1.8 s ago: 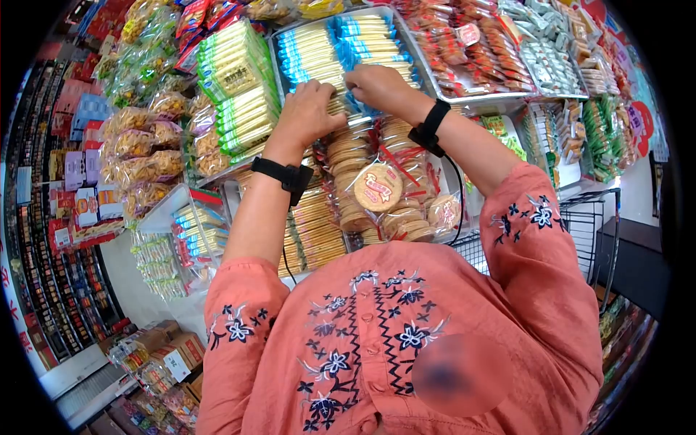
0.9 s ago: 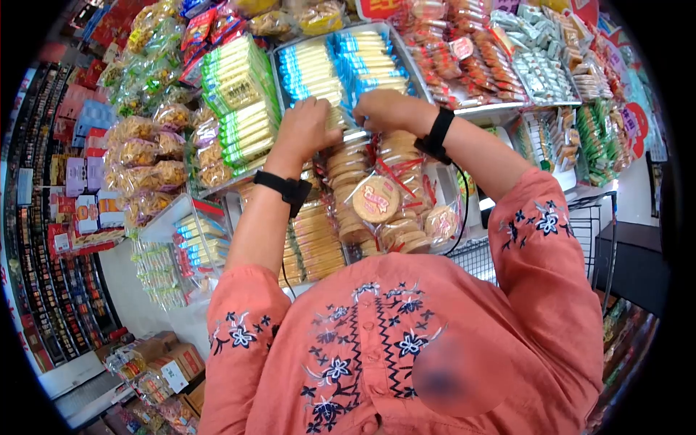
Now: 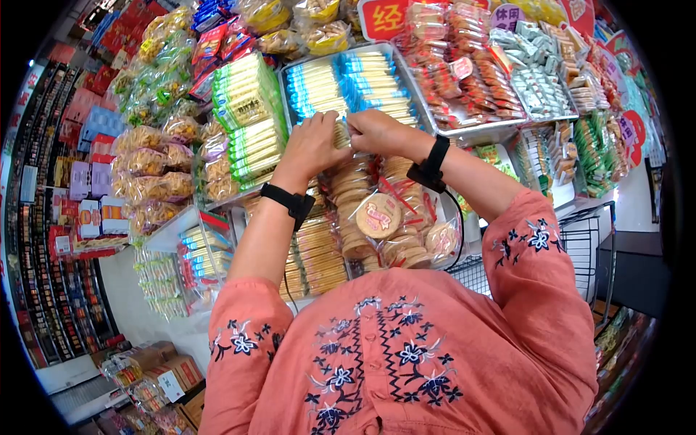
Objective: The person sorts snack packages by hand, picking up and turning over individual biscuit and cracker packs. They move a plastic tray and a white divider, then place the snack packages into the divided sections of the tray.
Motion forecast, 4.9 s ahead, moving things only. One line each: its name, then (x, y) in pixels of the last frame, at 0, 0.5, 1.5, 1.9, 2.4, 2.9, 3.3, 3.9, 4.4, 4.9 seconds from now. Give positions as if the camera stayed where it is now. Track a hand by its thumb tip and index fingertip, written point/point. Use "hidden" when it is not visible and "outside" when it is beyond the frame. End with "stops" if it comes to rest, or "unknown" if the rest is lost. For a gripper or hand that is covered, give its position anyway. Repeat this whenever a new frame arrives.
stack of blue-edged biscuit packs: (340, 134) (342, 137) (338, 132) (339, 132) (339, 132) (341, 111) (328, 117) (147, 231) (210, 292) (215, 283)
left hand: (346, 148)/(335, 116) (345, 150)/(334, 125) (345, 146)/(330, 119) (345, 147)/(331, 117) (340, 152)/(332, 118) (350, 130)/(331, 96) (339, 123)/(315, 86) (152, 241)/(127, 211) (212, 308)/(203, 279) (216, 299)/(220, 276)
right hand: (352, 141)/(355, 136) (361, 144)/(351, 120) (354, 142)/(342, 117) (353, 148)/(339, 115) (355, 147)/(341, 114) (359, 128)/(346, 91) (348, 114)/(337, 87) (252, 175)/(247, 148) (285, 181)/(284, 156) (323, 167)/(320, 149)

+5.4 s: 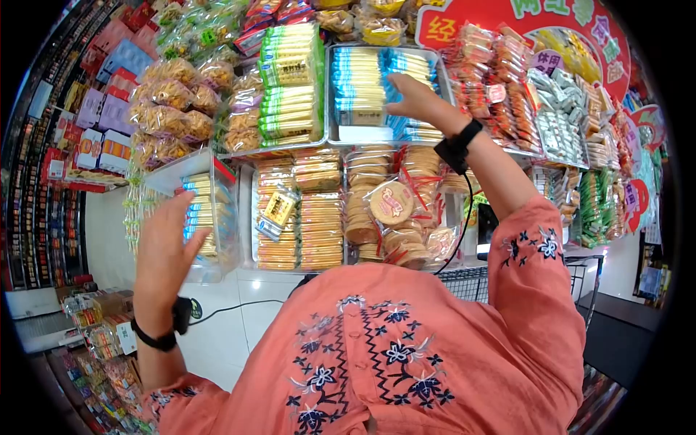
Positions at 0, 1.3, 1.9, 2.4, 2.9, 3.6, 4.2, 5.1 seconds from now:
stack of blue-edged biscuit packs: (360, 100) (361, 93) (245, 165) (170, 191) (176, 188) (189, 182) stops
left hand: (202, 233)/(192, 194) (299, 235)/(284, 210) (190, 235)/(154, 194) (136, 225)/(115, 202) (169, 253)/(152, 234) (198, 237)/(184, 222) (205, 234)/(188, 217) (211, 239)/(198, 223)
right hand: (386, 108)/(389, 78) (371, 111)/(374, 84) (266, 191)/(249, 135) (182, 203)/(174, 172) (186, 201)/(176, 178) (294, 57)/(294, 39) (354, 91)/(355, 57) (356, 93)/(358, 58)

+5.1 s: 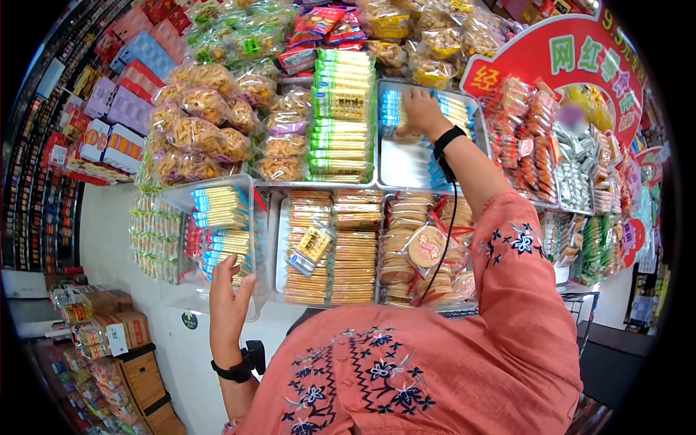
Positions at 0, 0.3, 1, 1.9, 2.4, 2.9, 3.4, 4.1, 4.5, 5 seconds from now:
stack of blue-edged biscuit packs: (402, 112) (401, 112) (401, 118) (427, 107) (223, 236) (222, 253) (219, 248) (223, 240) stops
left hand: (252, 278)/(235, 258) (254, 283)/(237, 262) (265, 291)/(247, 271) (256, 297)/(238, 278) (234, 298)/(221, 281) (224, 305)/(212, 293) (233, 298)/(222, 292) (293, 286)/(285, 275) (330, 295)/(323, 283) (339, 288)/(331, 277)
right hand: (401, 134)/(406, 98) (398, 134)/(401, 93) (398, 139)/(395, 92) (427, 115)/(423, 98) (193, 305)/(195, 208) (212, 280)/(193, 227) (221, 272)/(204, 238) (492, 288)/(483, 249) (489, 161)/(487, 144) (458, 163)/(469, 156)

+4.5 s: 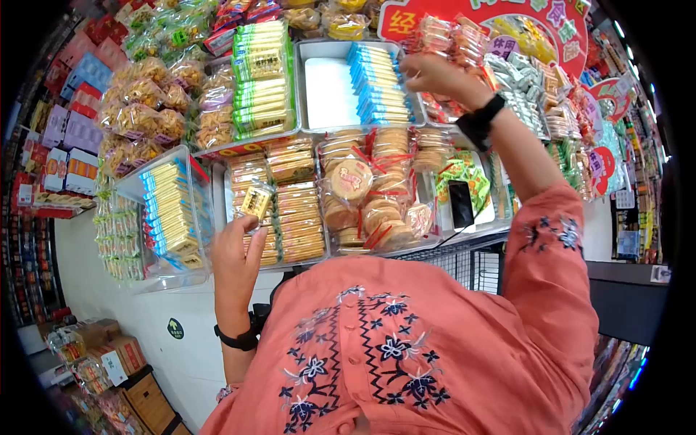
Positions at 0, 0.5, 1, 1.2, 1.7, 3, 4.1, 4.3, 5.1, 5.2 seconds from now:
small bunch of blue-edged biscuit packs: (386, 117) (386, 117) (379, 115) (380, 116) (373, 113) (364, 112) (379, 111) (372, 108) (356, 99) (346, 94)
left hand: (262, 232)/(254, 221) (272, 225)/(264, 217) (277, 222)/(268, 214) (281, 218)/(272, 210) (285, 223)/(276, 214) (284, 225)/(276, 216) (368, 115)/(368, 97) (363, 114)/(363, 95) (345, 106)/(339, 89) (332, 101)/(323, 84)
right hand: (406, 83)/(402, 70) (380, 96)/(395, 92) (378, 95)/(391, 95) (379, 97)/(395, 91) (370, 101)/(379, 87) (378, 118)/(364, 96) (383, 120)/(386, 89) (383, 113)/(387, 86) (389, 115)/(390, 113) (387, 119)/(386, 117)

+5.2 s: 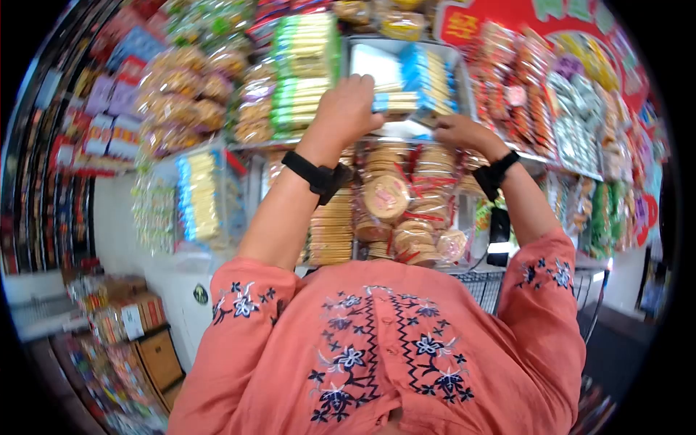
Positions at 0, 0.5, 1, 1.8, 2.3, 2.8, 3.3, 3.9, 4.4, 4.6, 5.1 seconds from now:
small bunch of blue-edged biscuit packs: (394, 102) (200, 163) (194, 199) (188, 160) (200, 157) (188, 152) stops
thin bunch of blue-edged biscuit packs: (433, 121) (428, 124) (431, 121) (350, 134) (223, 163) (188, 171) (197, 162) stops
left hand: (375, 112)/(366, 92) (192, 197)/(174, 183) (187, 223)/(176, 209) (169, 185)/(165, 162) (177, 178)/(170, 150) (163, 206)/(154, 190) (199, 201)/(190, 174) (200, 182)/(185, 154) (193, 180)/(180, 161) (193, 184)/(176, 165) (201, 204)/(186, 185)
right hand: (436, 134)/(436, 131) (425, 133)/(429, 129) (430, 129)/(432, 120) (341, 145)/(341, 129) (185, 179)/(184, 163) (172, 188)/(167, 182) (203, 169)/(195, 160) (411, 94)/(412, 70) (423, 112)/(427, 79) (426, 117)/(429, 82) (429, 120)/(428, 82)

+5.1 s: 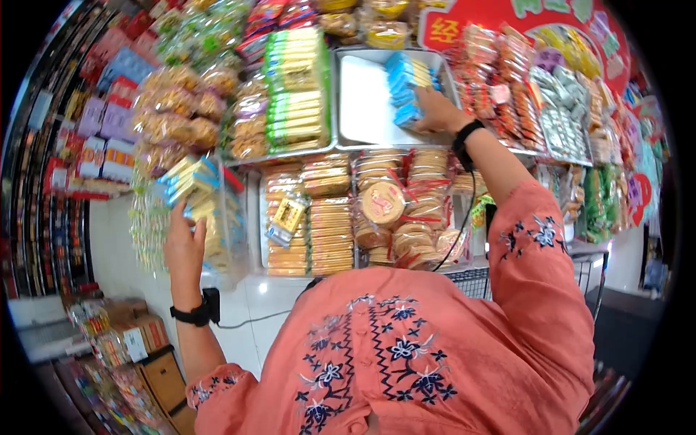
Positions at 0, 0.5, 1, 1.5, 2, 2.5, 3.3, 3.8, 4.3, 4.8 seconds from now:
stack of blue-edged biscuit packs: (416, 108) (418, 91) (208, 182) (193, 228) (193, 217) stops
stack of blue-edged biscuit packs: (410, 71) (410, 71) (410, 71) (410, 71) (410, 71) (410, 71) (409, 79) (410, 83) (411, 84) (397, 58)
left hand: (202, 221)/(186, 202) (193, 243)/(176, 229) (194, 257)/(180, 246) (197, 263)/(188, 258) (193, 248)/(180, 240) (188, 248)/(185, 252) (198, 239)/(195, 237) (207, 238)/(203, 236) (212, 241)/(207, 238) (215, 259)/(210, 255)
right hand: (419, 125)/(415, 89) (418, 103)/(423, 74) (214, 215)/(186, 167) (186, 240)/(161, 217) (225, 233)/(212, 200) (430, 91)/(428, 60) (414, 91)/(413, 57) (413, 101)/(409, 61) (407, 96)/(412, 64) (400, 55)/(390, 51)

